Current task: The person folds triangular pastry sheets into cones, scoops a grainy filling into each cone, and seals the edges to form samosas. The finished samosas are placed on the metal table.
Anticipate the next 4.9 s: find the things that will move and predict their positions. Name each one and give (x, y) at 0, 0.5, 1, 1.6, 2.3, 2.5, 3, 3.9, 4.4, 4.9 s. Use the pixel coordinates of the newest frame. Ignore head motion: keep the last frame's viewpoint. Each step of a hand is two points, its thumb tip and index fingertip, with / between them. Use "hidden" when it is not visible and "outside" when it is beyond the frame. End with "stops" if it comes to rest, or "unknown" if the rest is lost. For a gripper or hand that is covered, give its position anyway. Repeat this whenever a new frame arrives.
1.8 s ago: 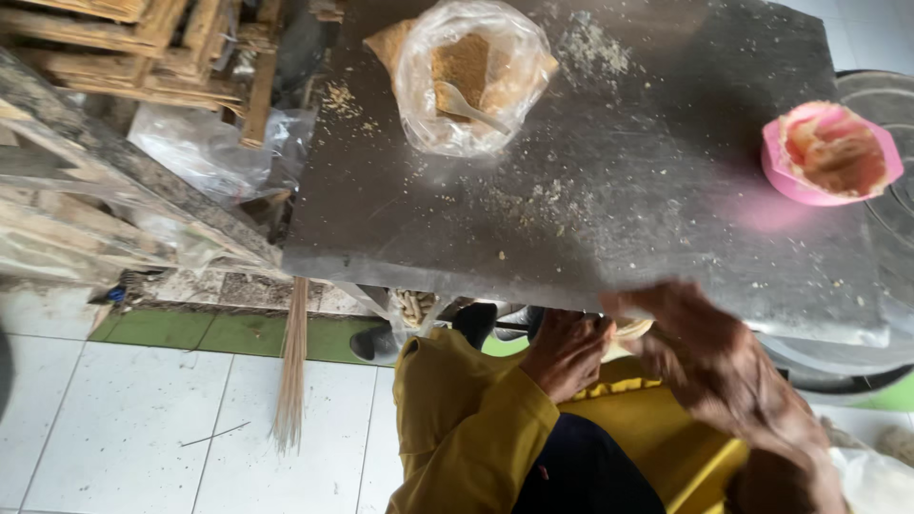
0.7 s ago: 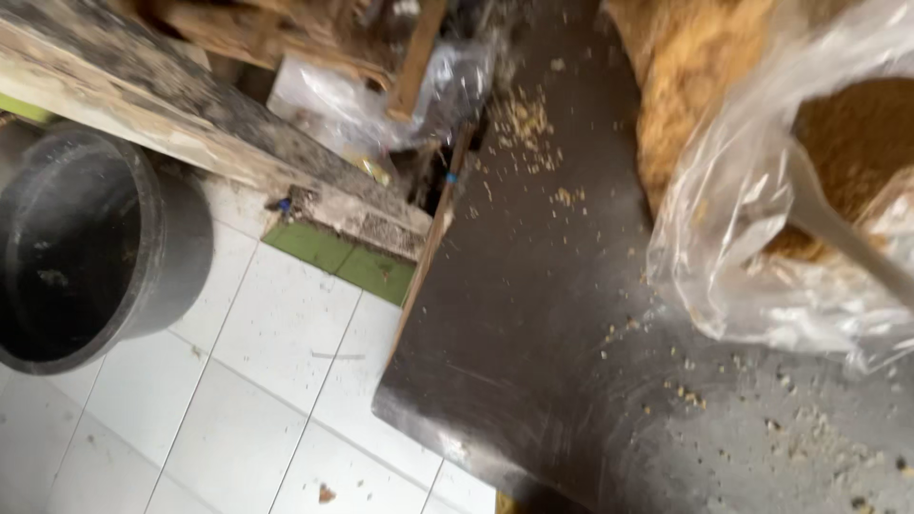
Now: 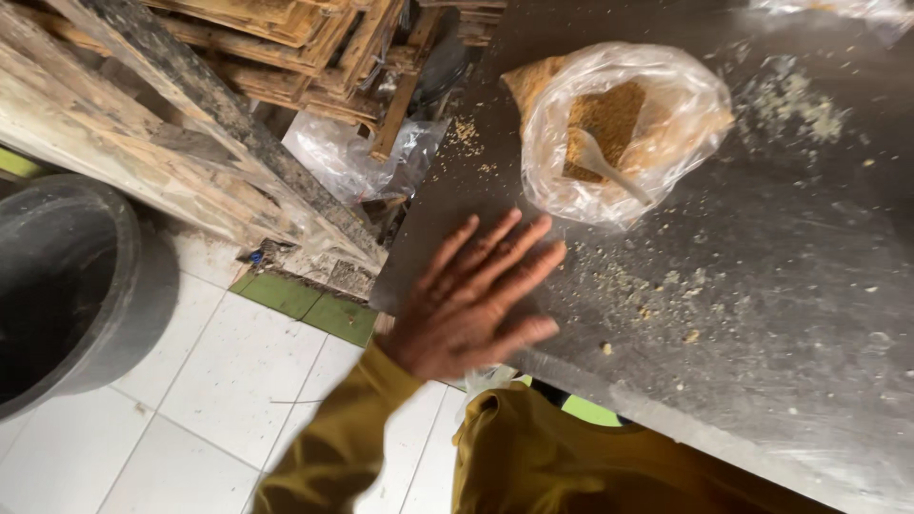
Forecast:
stack of triangular pastry sheets: hidden hidden outside (783, 393) (752, 393) (730, 388) (713, 388) (690, 373) (702, 384) (704, 386)
thin triangular pastry sheet: hidden hidden hidden hidden (809, 410) (835, 382) (776, 141) (784, 180) stops
thin triangular pastry sheet: hidden hidden hidden hidden hidden hidden hidden hidden (772, 324) (780, 170)
left hand: (534, 322)/(540, 246) (476, 202)/(481, 156) outside (681, 350)/(808, 357) (724, 398)/(787, 349) (712, 391)/(756, 352) (670, 374)/(715, 320) (639, 355)/(717, 329) (662, 365)/(719, 335) (664, 366)/(709, 318)
right hand: (638, 485)/(640, 426) (677, 483)/(683, 435) outside (802, 466)/(829, 424) (779, 428)/(794, 406) (858, 379)/(867, 357) (783, 137)/(795, 154) (709, 423)/(713, 398) (803, 316)/(801, 319) (793, 162)/(789, 163)

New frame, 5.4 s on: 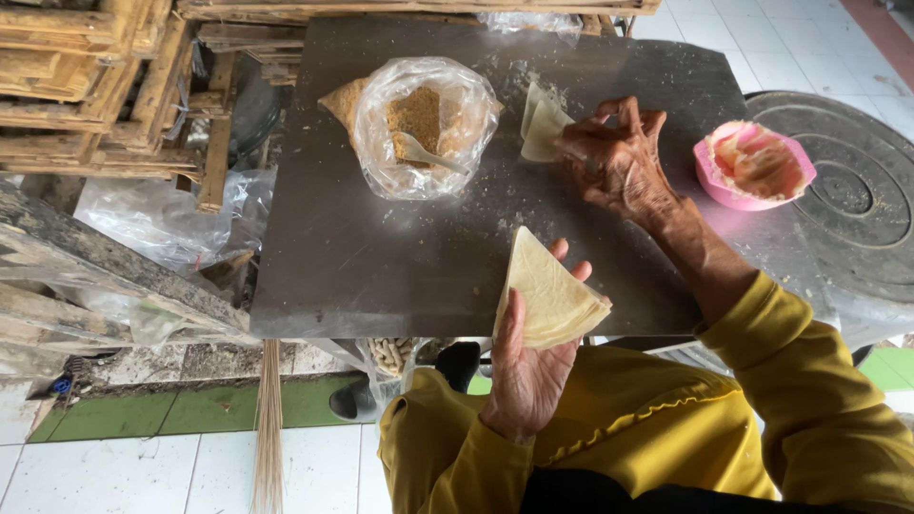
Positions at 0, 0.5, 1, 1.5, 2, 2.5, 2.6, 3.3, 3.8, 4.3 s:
thin triangular pastry sheet: hidden hidden hidden (542, 267) (549, 270) (558, 136) (553, 137) (559, 152) stops
left hand: (509, 293)/(534, 243) (483, 294)/(547, 242) (503, 293)/(548, 241) (518, 296)/(556, 264) (515, 293)/(549, 257) (514, 293)/(538, 243) (514, 292)/(538, 243) (495, 290)/(544, 244) (517, 307)/(556, 266) (504, 299)/(543, 253)
right hand: (574, 159)/(558, 139) (557, 336)/(550, 307) (558, 324)/(554, 299) (565, 303)/(555, 287) (561, 293)/(565, 276) (577, 128)/(574, 123) (569, 154)/(573, 149) (559, 337)/(557, 305) (551, 326)/(552, 306) (596, 216)/(597, 212)

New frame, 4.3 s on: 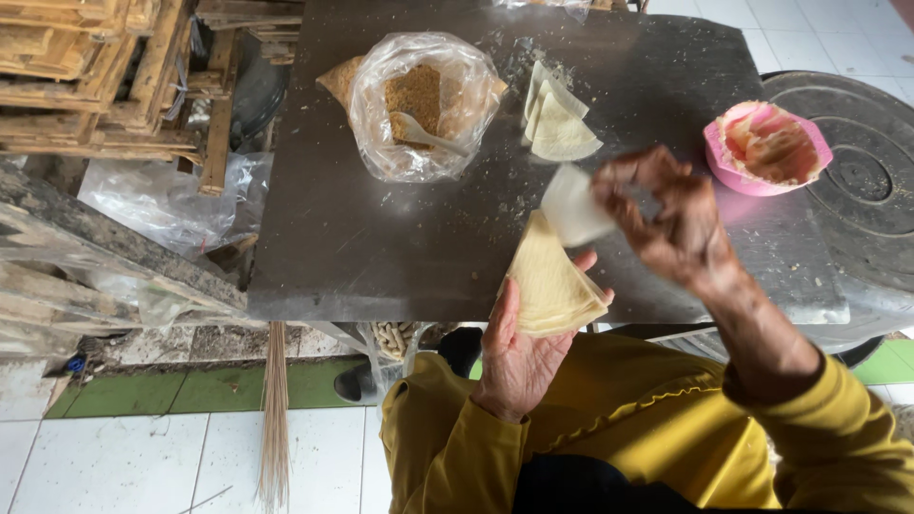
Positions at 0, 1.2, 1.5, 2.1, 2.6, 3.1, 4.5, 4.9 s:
thin triangular pastry sheet: (576, 206) (568, 150) stops
thin triangular pastry sheet: hidden hidden hidden (543, 255) (594, 201) (573, 147) (577, 168) (577, 168)
thin triangular pastry sheet: hidden hidden hidden hidden hidden hidden (572, 238) (588, 168)
left hand: (507, 279)/(546, 233) (487, 270)/(539, 221) (483, 276)/(550, 231) (509, 285)/(559, 244) (502, 276)/(542, 228) (497, 270)/(541, 223) (502, 281)/(547, 244) (491, 270)/(536, 220)
right hand: (602, 195)/(603, 191) (565, 240)/(569, 236) (549, 316)/(548, 295) (556, 309)/(555, 285) (623, 203)/(619, 186) (592, 170)/(587, 159) (594, 244)/(590, 231) (601, 148)/(593, 147)

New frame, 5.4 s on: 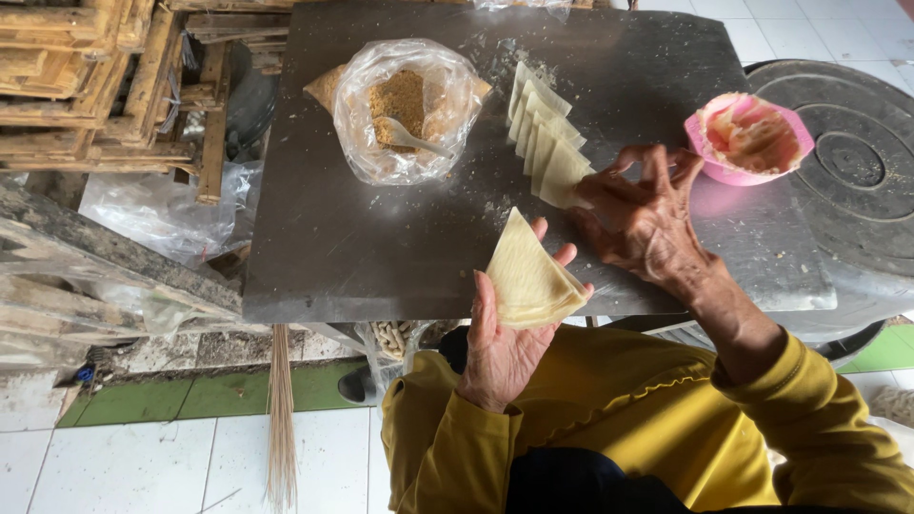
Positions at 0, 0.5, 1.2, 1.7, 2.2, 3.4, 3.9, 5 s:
stack of triangular pastry sheets: (530, 277) (514, 276) (516, 281) (518, 277) (525, 279) (515, 279) stops
thin triangular pastry sheet: hidden hidden (526, 273) (527, 273) (553, 245) (569, 199) stops
left hand: (473, 271)/(522, 222) (463, 275)/(536, 221) (507, 295)/(522, 225) (501, 288)/(540, 236) (496, 284)/(533, 239) (470, 280)/(508, 225) (477, 297)/(524, 240) (469, 283)/(536, 249)
right hand: (579, 218)/(577, 198) (524, 314)/(530, 284) (550, 295)/(542, 279) (553, 290)/(544, 275) (573, 260)/(575, 247) (589, 232)/(595, 202) (528, 307)/(531, 292) (528, 303)/(522, 292)

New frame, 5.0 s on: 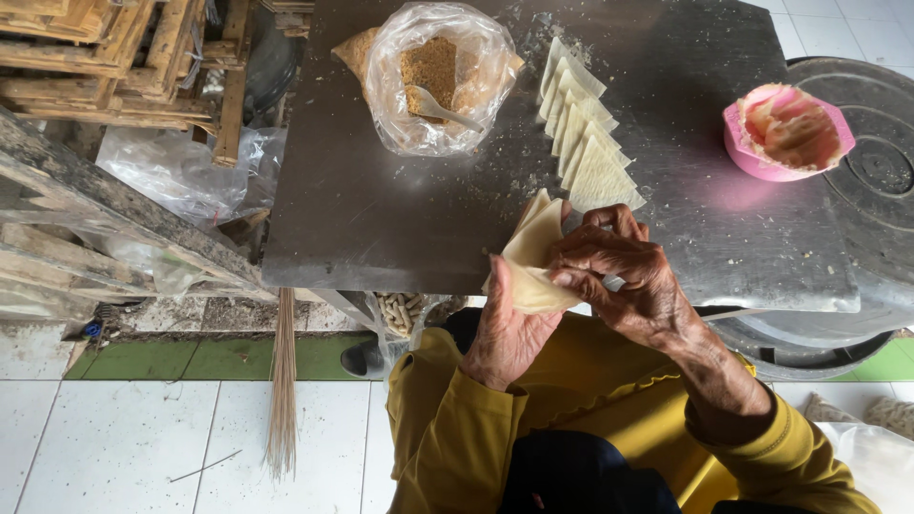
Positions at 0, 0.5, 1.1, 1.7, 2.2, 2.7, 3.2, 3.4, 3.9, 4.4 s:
thin triangular pastry sheet: (540, 257) (555, 266) (556, 261) (607, 192) stops
thin triangular pastry sheet: hidden hidden hidden hidden hidden hidden (538, 246) (543, 243) (627, 216) (632, 217)
left hand: (493, 262)/(561, 234) (508, 265)/(547, 215) (504, 264)/(560, 233) (489, 257)/(536, 204) (488, 258)/(538, 203) (478, 275)/(545, 217) (515, 266)/(553, 234) (513, 263)/(553, 231) (491, 257)/(529, 204) (490, 259)/(527, 204)
right hand: (553, 286)/(548, 274) (603, 235)/(590, 242) (572, 279)/(572, 263) (630, 211)/(628, 201) (626, 243)/(632, 204) (543, 302)/(549, 271) (556, 290)/(560, 271) (558, 275)/(567, 262) (640, 198)/(641, 199) (651, 188)/(649, 184)

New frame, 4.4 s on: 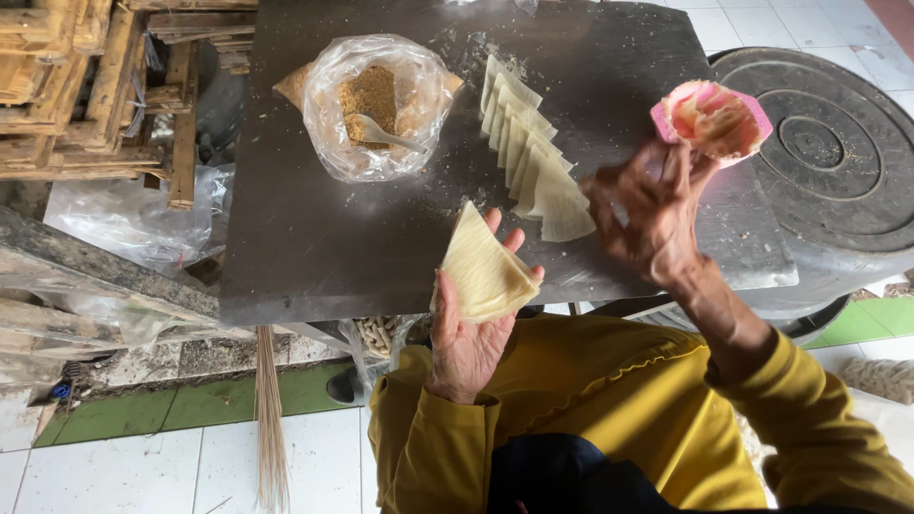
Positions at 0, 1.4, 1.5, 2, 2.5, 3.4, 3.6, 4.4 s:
stack of triangular pastry sheets: (484, 271) (484, 269) (485, 269) (461, 267) (487, 271) (478, 269) (479, 268) (463, 270)
thin triangular pastry sheet: hidden hidden hidden hidden (507, 247) (570, 235) stops
left hand: (436, 275)/(471, 216) (435, 271)/(474, 215) (434, 270)/(475, 214) (409, 286)/(477, 219) (466, 275)/(503, 245) (441, 272)/(472, 215) (440, 273)/(472, 215) (448, 303)/(484, 218)
right hand: (591, 187)/(588, 184) (543, 217)/(533, 203) (547, 215)/(533, 206) (506, 329)/(491, 295) (530, 262)/(536, 272) (599, 269)/(593, 249) (597, 274)/(595, 260) (485, 297)/(488, 281)

